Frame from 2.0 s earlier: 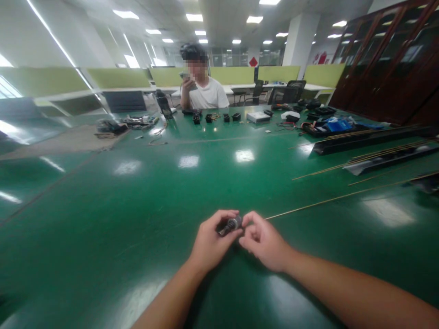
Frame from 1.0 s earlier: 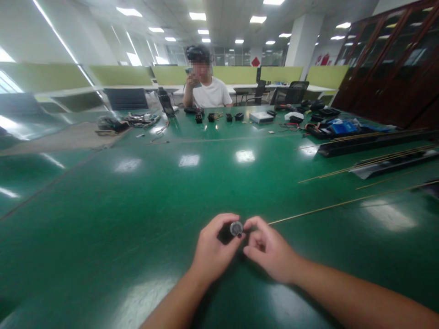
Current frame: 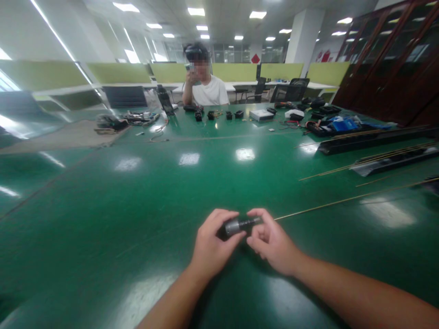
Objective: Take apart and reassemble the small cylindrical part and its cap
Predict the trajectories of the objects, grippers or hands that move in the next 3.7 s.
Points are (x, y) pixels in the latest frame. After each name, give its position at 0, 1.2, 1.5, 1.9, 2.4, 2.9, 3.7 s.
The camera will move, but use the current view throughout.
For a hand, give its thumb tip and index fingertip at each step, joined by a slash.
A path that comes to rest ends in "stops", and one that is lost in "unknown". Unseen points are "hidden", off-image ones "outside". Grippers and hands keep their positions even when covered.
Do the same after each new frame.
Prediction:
left hand: (242, 232)/(240, 217) (246, 238)/(247, 226) (244, 236)/(246, 225) (244, 235)/(245, 225) (243, 235)/(244, 223) (242, 233)/(243, 223) (239, 230)/(238, 221)
right hand: (246, 241)/(248, 219) (247, 238)/(248, 230) (246, 239)/(249, 232) (246, 239)/(250, 231) (247, 237)/(250, 231) (246, 236)/(251, 231) (247, 229)/(253, 229)

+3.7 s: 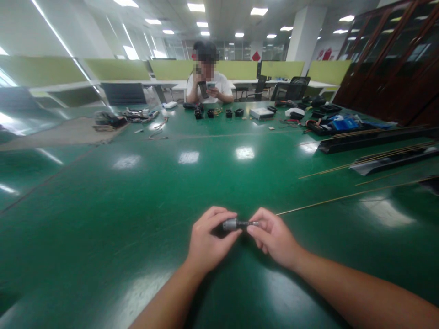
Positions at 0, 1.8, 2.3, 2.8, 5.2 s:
right hand: (246, 227)/(253, 227) (250, 215)/(253, 226) (248, 220)/(252, 230) (240, 239)/(245, 237) (236, 252)/(238, 251)

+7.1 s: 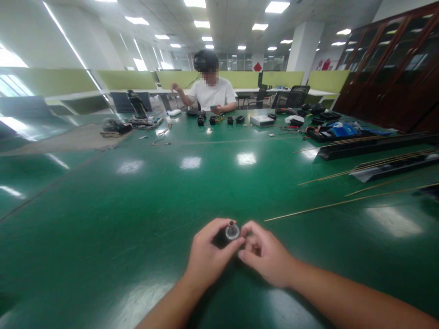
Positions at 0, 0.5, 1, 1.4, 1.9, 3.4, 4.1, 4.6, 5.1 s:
left hand: (240, 238)/(236, 226) (234, 236)/(239, 228) (232, 238)/(231, 229) (232, 240)/(233, 236) (236, 241)/(236, 234) (241, 245)/(241, 233) (241, 244)/(240, 232) stops
right hand: (241, 255)/(240, 242) (243, 252)/(239, 231) (240, 251)/(239, 231) (241, 251)/(239, 231) (240, 245)/(241, 232) (243, 246)/(249, 243) (245, 244)/(249, 243) (245, 242)/(250, 242) (243, 239)/(251, 241)

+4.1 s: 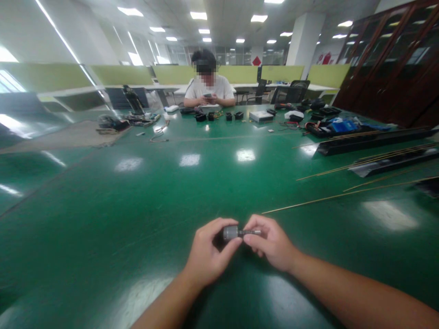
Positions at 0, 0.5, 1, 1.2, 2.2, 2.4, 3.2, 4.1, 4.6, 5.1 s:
small gray metal cylindrical part with dark shaft: (235, 232) (234, 232) (233, 231) (232, 231) (229, 229) (228, 227) (219, 218) hidden hidden hidden
left hand: (239, 238)/(239, 227) (238, 237)/(238, 226) (238, 235)/(236, 225) (237, 235)/(236, 225) (235, 232)/(233, 225) (234, 230)/(232, 224) (225, 220)/(217, 213) unknown
right hand: (244, 239)/(248, 237) (244, 237)/(249, 236) (242, 233)/(249, 236) (243, 233)/(250, 236) (245, 226)/(251, 235) (244, 229)/(249, 231) (250, 220)/(254, 226) (246, 221)/(248, 233) (244, 224)/(248, 236) (237, 247)/(242, 250)

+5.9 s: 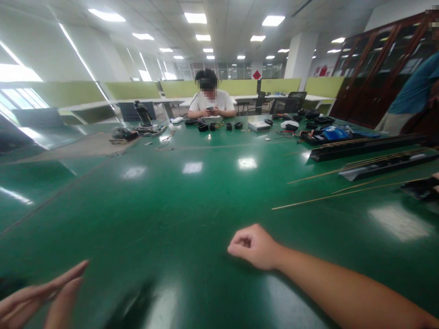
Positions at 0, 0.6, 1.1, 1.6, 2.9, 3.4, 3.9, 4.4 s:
small gray metal cylindrical part with dark shaft: hidden hidden hidden (155, 238) (228, 226) (225, 223) (226, 220) (227, 218)
right hand: (227, 250)/(231, 255) (227, 252)/(231, 256) (228, 253)/(231, 257) (229, 253)/(231, 254) (235, 243)/(233, 218) stops

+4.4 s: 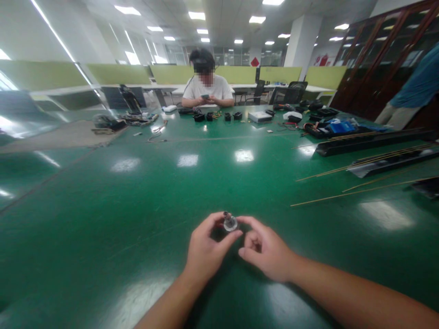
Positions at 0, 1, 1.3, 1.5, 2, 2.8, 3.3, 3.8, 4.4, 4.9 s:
small gray metal cylindrical part with dark shaft: (230, 222) (235, 232) (236, 232) (237, 231) (236, 233) (235, 233) (234, 233) (234, 233) (233, 231) (230, 230)
left hand: (236, 230)/(230, 218) (236, 236)/(240, 225) (235, 236)/(240, 226) (235, 236)/(240, 224) (235, 236)/(240, 227) (234, 235)/(238, 228) (233, 235)/(238, 228) (233, 234)/(237, 227) (233, 233)/(236, 226) (231, 231)/(233, 224)
right hand: (240, 254)/(234, 223) (242, 246)/(240, 223) (242, 245)/(241, 226) (242, 246)/(241, 228) (242, 240)/(242, 232) (241, 240)/(243, 234) (241, 239)/(244, 233) (241, 238)/(244, 232) (242, 236)/(245, 231) (243, 233)/(247, 229)

